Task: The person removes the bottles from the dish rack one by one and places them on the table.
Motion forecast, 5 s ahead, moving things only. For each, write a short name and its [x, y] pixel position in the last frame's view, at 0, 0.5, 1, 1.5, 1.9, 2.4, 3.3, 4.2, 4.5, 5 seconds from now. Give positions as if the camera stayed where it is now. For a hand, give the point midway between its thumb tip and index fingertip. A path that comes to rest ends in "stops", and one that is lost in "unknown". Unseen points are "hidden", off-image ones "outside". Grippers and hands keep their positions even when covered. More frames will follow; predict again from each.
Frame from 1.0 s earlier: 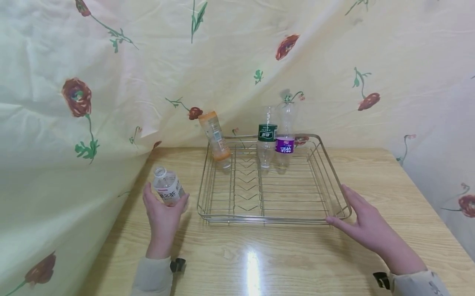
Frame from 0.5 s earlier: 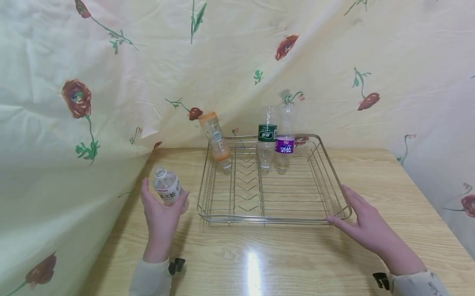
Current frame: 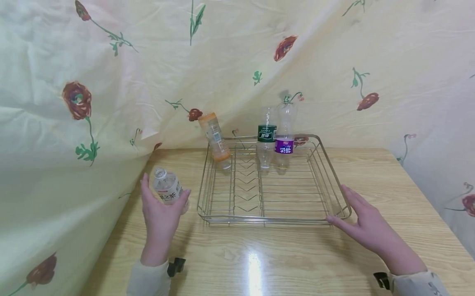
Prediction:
left hand: [174, 180] [174, 177] [185, 173] [198, 167] [204, 164] [209, 159] [214, 150] [219, 145] stops

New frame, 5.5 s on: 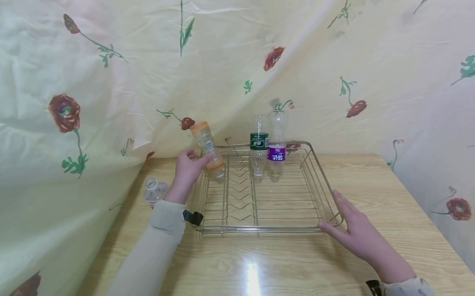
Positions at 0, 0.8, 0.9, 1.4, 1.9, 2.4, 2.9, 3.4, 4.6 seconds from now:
left hand: [210, 150] [211, 149] [211, 150] [214, 150] [220, 152] [221, 152] stops

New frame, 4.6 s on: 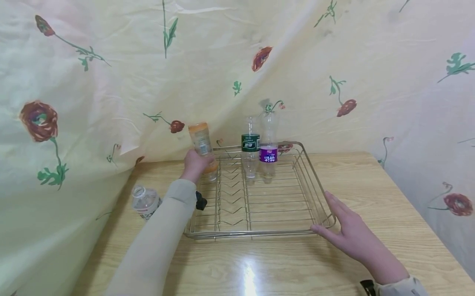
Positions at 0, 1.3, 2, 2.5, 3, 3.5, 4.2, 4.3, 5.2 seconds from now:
clear plastic bottle with orange label: [203, 151] [203, 147] [206, 145] [207, 145] [210, 147] [210, 150] [215, 155] [216, 157] [223, 167]
left hand: [215, 155] [215, 151] [218, 151] [219, 151] [222, 155] [222, 159] [225, 168] [225, 170] [229, 178]

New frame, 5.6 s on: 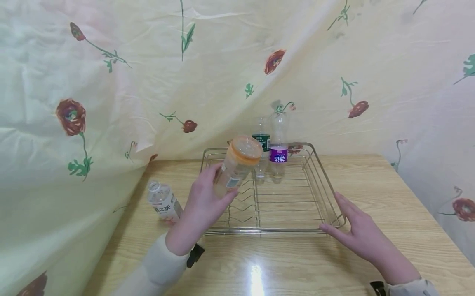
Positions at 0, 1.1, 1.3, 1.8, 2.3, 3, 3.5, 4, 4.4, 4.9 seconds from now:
clear plastic bottle with orange label: [236, 168] [250, 192] [252, 196] [255, 201] [258, 203] [258, 204] [259, 207] [261, 209] [262, 213] [263, 217]
left hand: [240, 179] [246, 199] [248, 203] [249, 206] [251, 207] [252, 210] [253, 211] [253, 213] [256, 215] [259, 217]

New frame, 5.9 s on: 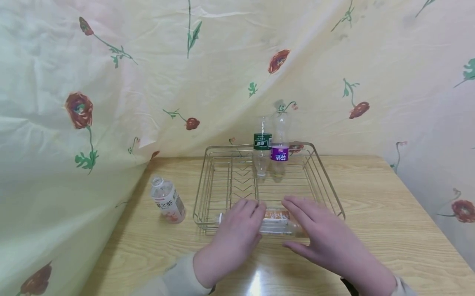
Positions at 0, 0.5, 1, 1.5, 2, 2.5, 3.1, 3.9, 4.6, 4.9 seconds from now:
clear plastic bottle with orange label: [269, 222] [270, 223] [271, 224] [272, 221] [276, 217] [283, 210] [286, 208] [293, 202] [300, 199] [305, 195]
left hand: [270, 221] [271, 219] [271, 219] [275, 219] [269, 214] [259, 210] [249, 209] [242, 205] [231, 203] [224, 205]
right hand: [290, 222] [289, 222] [289, 224] [294, 221] [298, 220] [302, 213] [308, 211] [314, 205] [319, 203] [325, 200]

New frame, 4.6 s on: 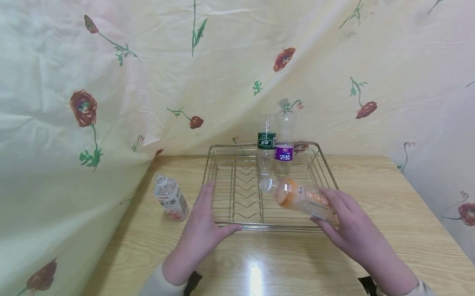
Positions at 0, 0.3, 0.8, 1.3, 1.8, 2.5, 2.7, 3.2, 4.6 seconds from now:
clear plastic bottle with orange label: [305, 200] [310, 196] [314, 194] [317, 192] [323, 188] [332, 184] [336, 183] [345, 181] [369, 183]
left hand: [234, 203] [227, 205] [222, 206] stops
right hand: [324, 204] [330, 202] [334, 201] [336, 198] [342, 195] [349, 191] [353, 193] [359, 192] [372, 191]

